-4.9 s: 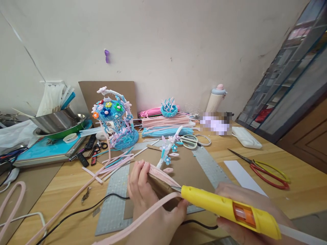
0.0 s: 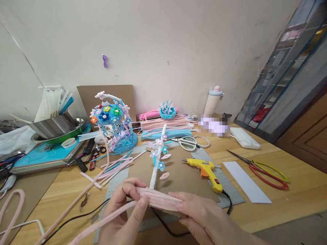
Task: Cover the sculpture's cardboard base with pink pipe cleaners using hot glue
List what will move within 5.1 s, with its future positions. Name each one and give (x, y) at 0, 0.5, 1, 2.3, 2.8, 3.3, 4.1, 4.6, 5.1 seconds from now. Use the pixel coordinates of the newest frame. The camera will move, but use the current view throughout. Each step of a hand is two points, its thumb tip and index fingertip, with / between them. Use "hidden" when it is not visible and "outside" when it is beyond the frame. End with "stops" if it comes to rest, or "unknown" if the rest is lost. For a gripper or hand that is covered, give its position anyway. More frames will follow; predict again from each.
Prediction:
long pink pipe cleaner: (113, 216) (114, 217) (120, 219) (121, 223) (120, 222) (122, 220) (121, 220) stops
left hand: (143, 194)/(138, 204) (144, 192)/(139, 204) (147, 195)/(141, 207) (151, 196)/(144, 209) (148, 195)/(143, 209) (149, 196)/(143, 209) (145, 195)/(139, 209) (147, 199)/(141, 212) (147, 198)/(143, 209)
right hand: (191, 220)/(177, 209) (186, 219)/(171, 207) (184, 228)/(171, 201) outside/(167, 227) (195, 238)/(186, 217) (195, 230)/(182, 230) (201, 224)/(189, 228) (183, 224)/(170, 194) (164, 214)/(148, 198)

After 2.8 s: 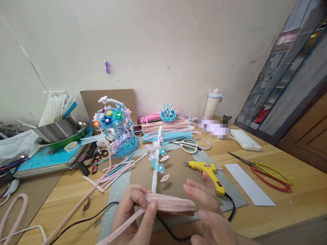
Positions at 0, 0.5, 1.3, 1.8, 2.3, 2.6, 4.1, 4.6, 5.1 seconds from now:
long pink pipe cleaner: (125, 225) (127, 223) (126, 223) (126, 226) (125, 226) (123, 228) hidden hidden (132, 228)
right hand: (200, 240)/(189, 220) (199, 233)/(186, 233) (205, 227)/(193, 231) (187, 226)/(174, 196) (168, 216)/(152, 200) (168, 217)/(152, 201) unknown

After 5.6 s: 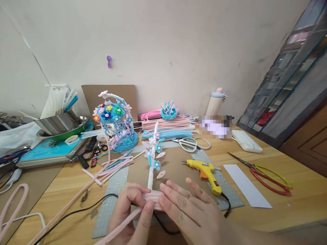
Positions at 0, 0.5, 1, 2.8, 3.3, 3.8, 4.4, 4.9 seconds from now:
yellow hot glue gun: (204, 169) (204, 169) (204, 169) hidden (248, 200) (245, 195) (242, 192) (243, 196)
flower-stem sculpture with pink-covered cardboard base: (158, 199) (157, 209) (161, 202) (166, 196) stops
long pink pipe cleaner: (124, 225) (175, 233) (179, 223) (196, 224) (196, 225) (197, 224) (195, 222) (193, 220)
left hand: (148, 202)/(144, 206) (152, 217)/(151, 211) (150, 211)/(156, 203) (160, 205)/(171, 198) (160, 205)/(171, 199) (160, 205)/(171, 199) (159, 204)/(170, 198) (158, 205)/(167, 197)
right hand: (181, 215)/(159, 200) (197, 215)/(178, 210) (209, 176)/(221, 191) unknown

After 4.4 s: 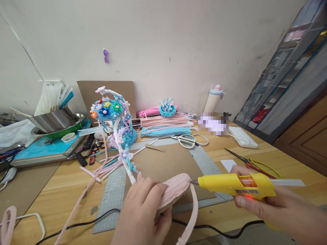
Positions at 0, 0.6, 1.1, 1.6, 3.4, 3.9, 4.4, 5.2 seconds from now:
yellow hot glue gun: (239, 185) (240, 188) (239, 192) (237, 197) (214, 217) (227, 179) (234, 160) (198, 159)
long pink pipe cleaner: (194, 214) (192, 213) (192, 214) (190, 216) (184, 233) (189, 221) (189, 214) (189, 215)
left hand: (159, 199)/(170, 193) (158, 200)/(167, 192) (159, 199)/(168, 190) (163, 199)/(166, 190) (157, 203)/(164, 187) (163, 200)/(162, 185) (160, 198)/(158, 184) (158, 199)/(158, 191)

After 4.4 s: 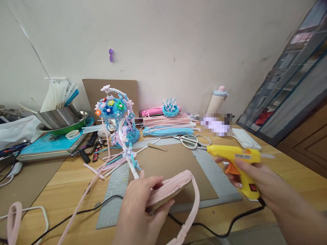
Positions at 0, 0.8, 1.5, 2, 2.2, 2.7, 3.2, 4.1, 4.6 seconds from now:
yellow hot glue gun: (239, 161) (203, 158) stops
long pink pipe cleaner: (194, 212) (194, 213) (173, 213) (166, 213) (155, 215) (150, 217) (150, 217) (162, 216) (164, 215)
left hand: (164, 196)/(163, 181) (162, 197)/(163, 189) (165, 199)/(164, 184) (159, 208)/(165, 213) (152, 202)/(160, 208) (150, 199)/(157, 210) (153, 200)/(159, 211) (155, 212)/(163, 220) (158, 210)/(162, 223)
right hand: (230, 160)/(221, 164) (191, 179)/(179, 169) (185, 178)/(179, 175) (185, 178)/(179, 176) (185, 179)/(179, 177) (182, 187)/(171, 180) (180, 185)/(169, 184) (175, 193)/(168, 189) (181, 189)/(173, 185)

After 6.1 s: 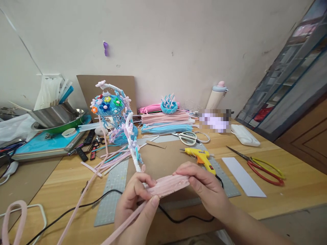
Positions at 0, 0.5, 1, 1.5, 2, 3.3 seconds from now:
flower-stem sculpture with pink-covered cardboard base: (163, 185) (169, 186) (167, 186) (166, 189) (165, 193) (165, 187)
long pink pipe cleaner: (133, 217) (136, 222) (138, 222) (146, 219) (166, 221) (164, 209)
left hand: (153, 194)/(149, 203) (161, 195)/(155, 208) (162, 194)/(158, 206) (168, 195)/(162, 196) (164, 202)/(161, 198) (156, 207)/(165, 212)
right hand: (189, 179)/(177, 175) (214, 162)/(193, 156) (187, 174)/(174, 168) (175, 203)/(162, 180) (190, 200)/(177, 184) (204, 164)/(210, 166)

